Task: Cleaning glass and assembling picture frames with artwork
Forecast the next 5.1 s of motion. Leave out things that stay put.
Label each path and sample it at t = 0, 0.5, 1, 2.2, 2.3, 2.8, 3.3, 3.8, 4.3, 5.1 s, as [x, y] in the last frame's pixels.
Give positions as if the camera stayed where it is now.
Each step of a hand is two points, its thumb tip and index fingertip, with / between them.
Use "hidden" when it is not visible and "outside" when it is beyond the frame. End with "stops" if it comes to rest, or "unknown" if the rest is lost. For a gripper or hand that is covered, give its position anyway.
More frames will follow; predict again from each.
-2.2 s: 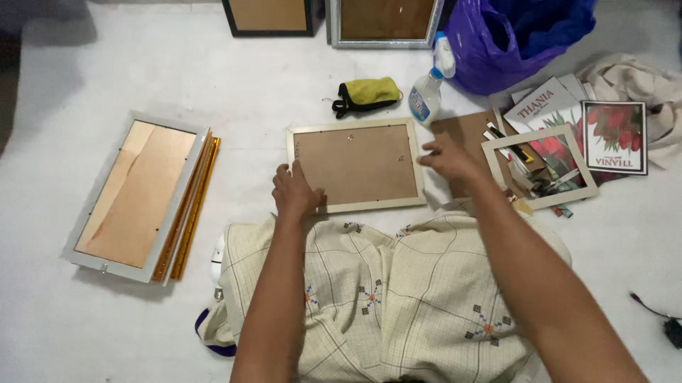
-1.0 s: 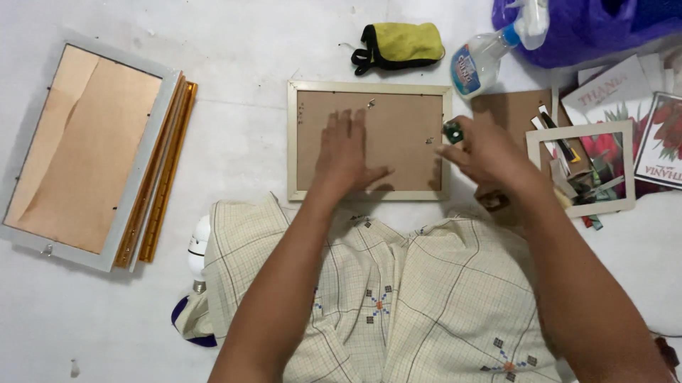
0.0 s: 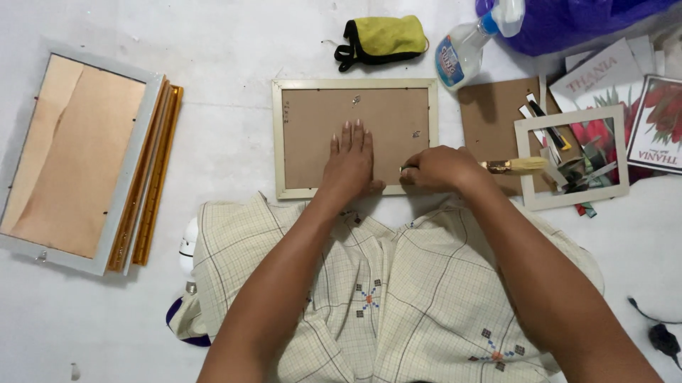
paintbrush with green-tipped handle: [482, 167] [460, 172] [458, 177] [452, 169] [448, 165] [470, 156] [460, 133] [463, 133] [501, 179] [410, 159]
left hand: [379, 186]/[367, 133] [306, 184]/[296, 132] [310, 182]/[297, 142] [311, 149]/[284, 113] [312, 149]/[287, 113] [318, 152]/[295, 111] [319, 139]/[318, 90] [318, 122]/[321, 95] [292, 182]/[261, 145] [295, 147]/[242, 115]
right hand: [408, 169]/[407, 166] [390, 185]/[400, 163] [388, 180]/[401, 166] [422, 140]/[435, 109] [418, 139]/[433, 108] [413, 149]/[425, 106] [401, 133]/[404, 92] [399, 133]/[408, 105] [444, 164]/[439, 139] [419, 131]/[415, 132]

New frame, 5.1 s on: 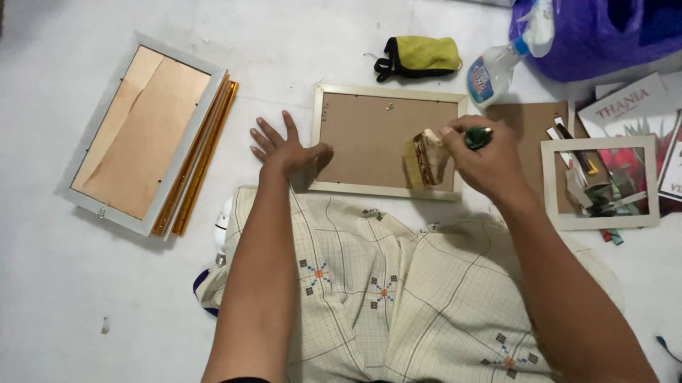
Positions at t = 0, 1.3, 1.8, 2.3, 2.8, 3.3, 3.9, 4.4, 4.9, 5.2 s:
paintbrush with green-tipped handle: [438, 152] [477, 135] [486, 108] [397, 149] [350, 92] [467, 104] [464, 137] [464, 173] [357, 170] [426, 177]
left hand: [329, 144]/[284, 113] [340, 158]/[284, 115] [341, 159]/[283, 116] [340, 152]/[284, 115] [321, 121]/[287, 120] [339, 151]/[284, 118] [343, 156]/[285, 117] [337, 138]/[286, 117] [319, 123]/[286, 123] [338, 143]/[286, 123]
right hand: [446, 134]/[442, 135] [479, 128]/[479, 129] [498, 104]/[492, 107] [399, 148]/[406, 152] [365, 79]/[365, 79] [475, 93]/[481, 99] [465, 133]/[466, 132] [463, 176]/[459, 171] [364, 171]/[363, 164] [434, 173]/[427, 176]

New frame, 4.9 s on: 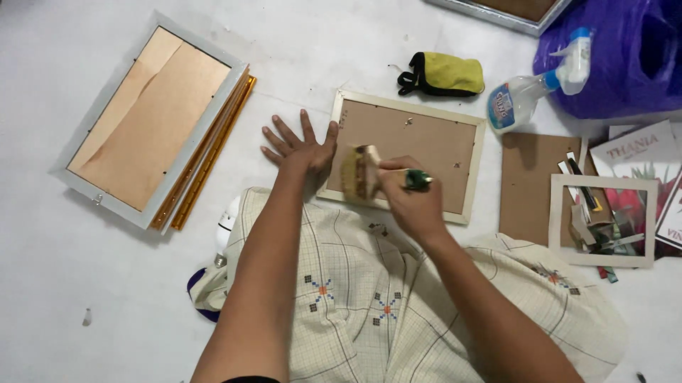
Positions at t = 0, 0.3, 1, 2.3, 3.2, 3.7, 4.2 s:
paintbrush with green-tipped handle: [377, 176] [445, 190] [359, 121] [510, 160] [560, 200] [579, 204] [579, 204]
left hand: [337, 120]/[302, 115] [355, 142]/[302, 115] [354, 174]/[302, 113] [357, 170]/[303, 109] [356, 168]/[302, 109] [360, 151]/[321, 131] [340, 137]/[321, 134]
right hand: [382, 176]/[381, 168] [452, 184]/[443, 186] [382, 119]/[378, 112] [502, 152]/[499, 155] [507, 169]/[533, 152] [455, 168]/[476, 164] [469, 162]/[470, 168]

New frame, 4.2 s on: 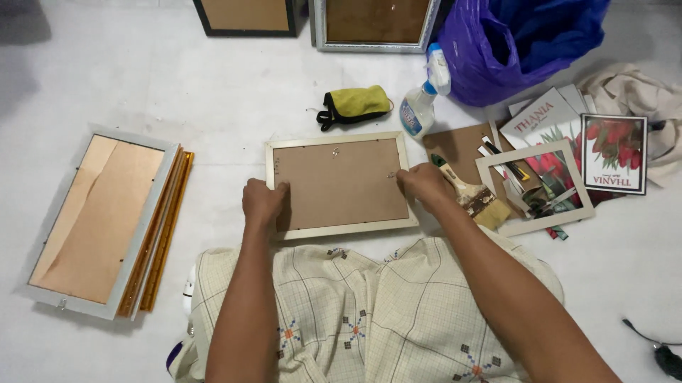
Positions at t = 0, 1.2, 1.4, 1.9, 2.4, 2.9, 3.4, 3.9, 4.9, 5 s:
lime green picture frame with tulip print: [340, 184] [337, 151] [333, 145] [328, 152] [294, 159] [276, 158] [279, 153] [331, 166] [353, 194] [356, 195]
yellow cloth with black trim: [356, 105] [356, 105] [356, 105] [356, 105] [356, 105] [369, 104] [361, 81] [462, 172] [410, 190] [400, 194]
left hand: [285, 187]/[268, 189] [269, 153]/[252, 149] [254, 154]/[242, 148] [237, 159]/[254, 145] [225, 192]/[231, 162] [219, 192]/[223, 161] [220, 189]/[223, 158] [279, 195]/[282, 168] [324, 218]/[321, 197] [320, 201]/[323, 194]
right hand: [398, 176]/[405, 180] [424, 131]/[410, 139] [424, 149]/[421, 123] [418, 152]/[416, 121] [402, 149]/[408, 140] [372, 122]/[366, 115] [379, 86]/[367, 65] [481, 172]/[477, 150] [413, 199]/[416, 188] [396, 210]/[395, 204]

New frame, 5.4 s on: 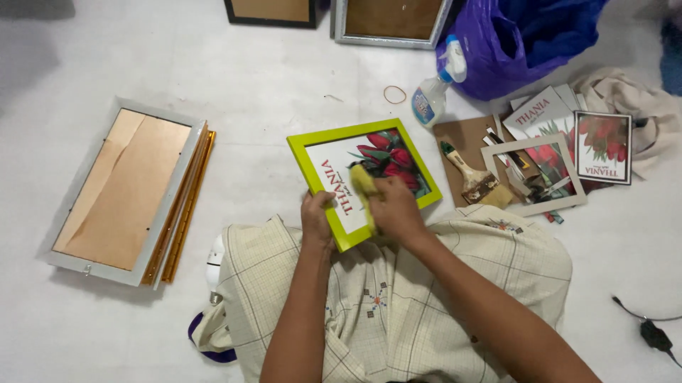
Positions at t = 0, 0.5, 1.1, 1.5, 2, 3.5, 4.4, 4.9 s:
lime green picture frame with tulip print: [365, 177] [357, 160] [359, 155] [347, 133] [330, 146] [356, 163] [350, 150] [333, 146]
yellow cloth with black trim: [365, 189] [482, 153] [463, 145] [449, 142] [425, 150] [384, 122] [291, 71] [379, 151]
left hand: [329, 195]/[325, 186] [283, 195]/[291, 174] [244, 161]/[286, 140] [325, 177]/[321, 155] [326, 185]/[315, 166] [350, 193]/[347, 181] [346, 193]/[341, 180] [331, 181]/[319, 161]
right hand: [370, 203]/[368, 186] [496, 148]/[485, 145] [453, 159]/[445, 148] [428, 158]/[426, 140] [410, 171]/[412, 168] [383, 162]/[380, 147] [318, 102]/[313, 83] [398, 166]/[396, 150]

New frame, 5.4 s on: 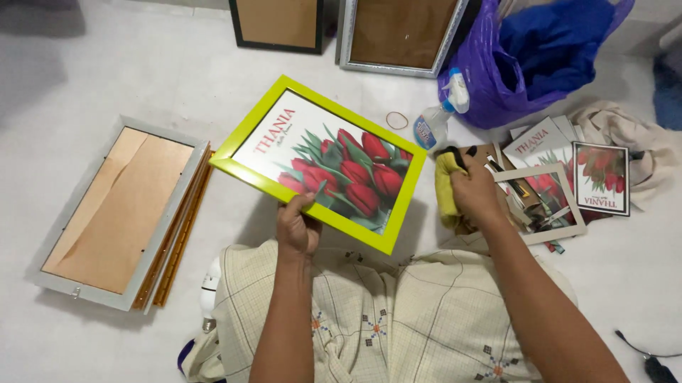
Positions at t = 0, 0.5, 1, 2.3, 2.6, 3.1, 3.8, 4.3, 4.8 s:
lime green picture frame with tulip print: [323, 163] [315, 161] [305, 151] [306, 173] [305, 164] [347, 177] [359, 187] [320, 185] [339, 200]
yellow cloth with black trim: [451, 187] [408, 235] [414, 244] [437, 228] [446, 192] [338, 181] [313, 143] [457, 191] [500, 227]
left hand: [311, 198]/[299, 178] [291, 201]/[288, 183] [285, 205]/[276, 183] [214, 204]/[234, 154] [245, 220]/[249, 180] [303, 221]/[304, 193] [304, 234]/[308, 207] [250, 236]/[256, 202] [247, 230]/[265, 198]
right hand: [453, 177]/[447, 165] [401, 189]/[386, 184] [376, 228]/[357, 214] [416, 195]/[398, 181] [435, 158]/[434, 160] [335, 221]/[327, 190] [322, 171]/[312, 142] [451, 204]/[453, 181] [425, 185]/[440, 150]

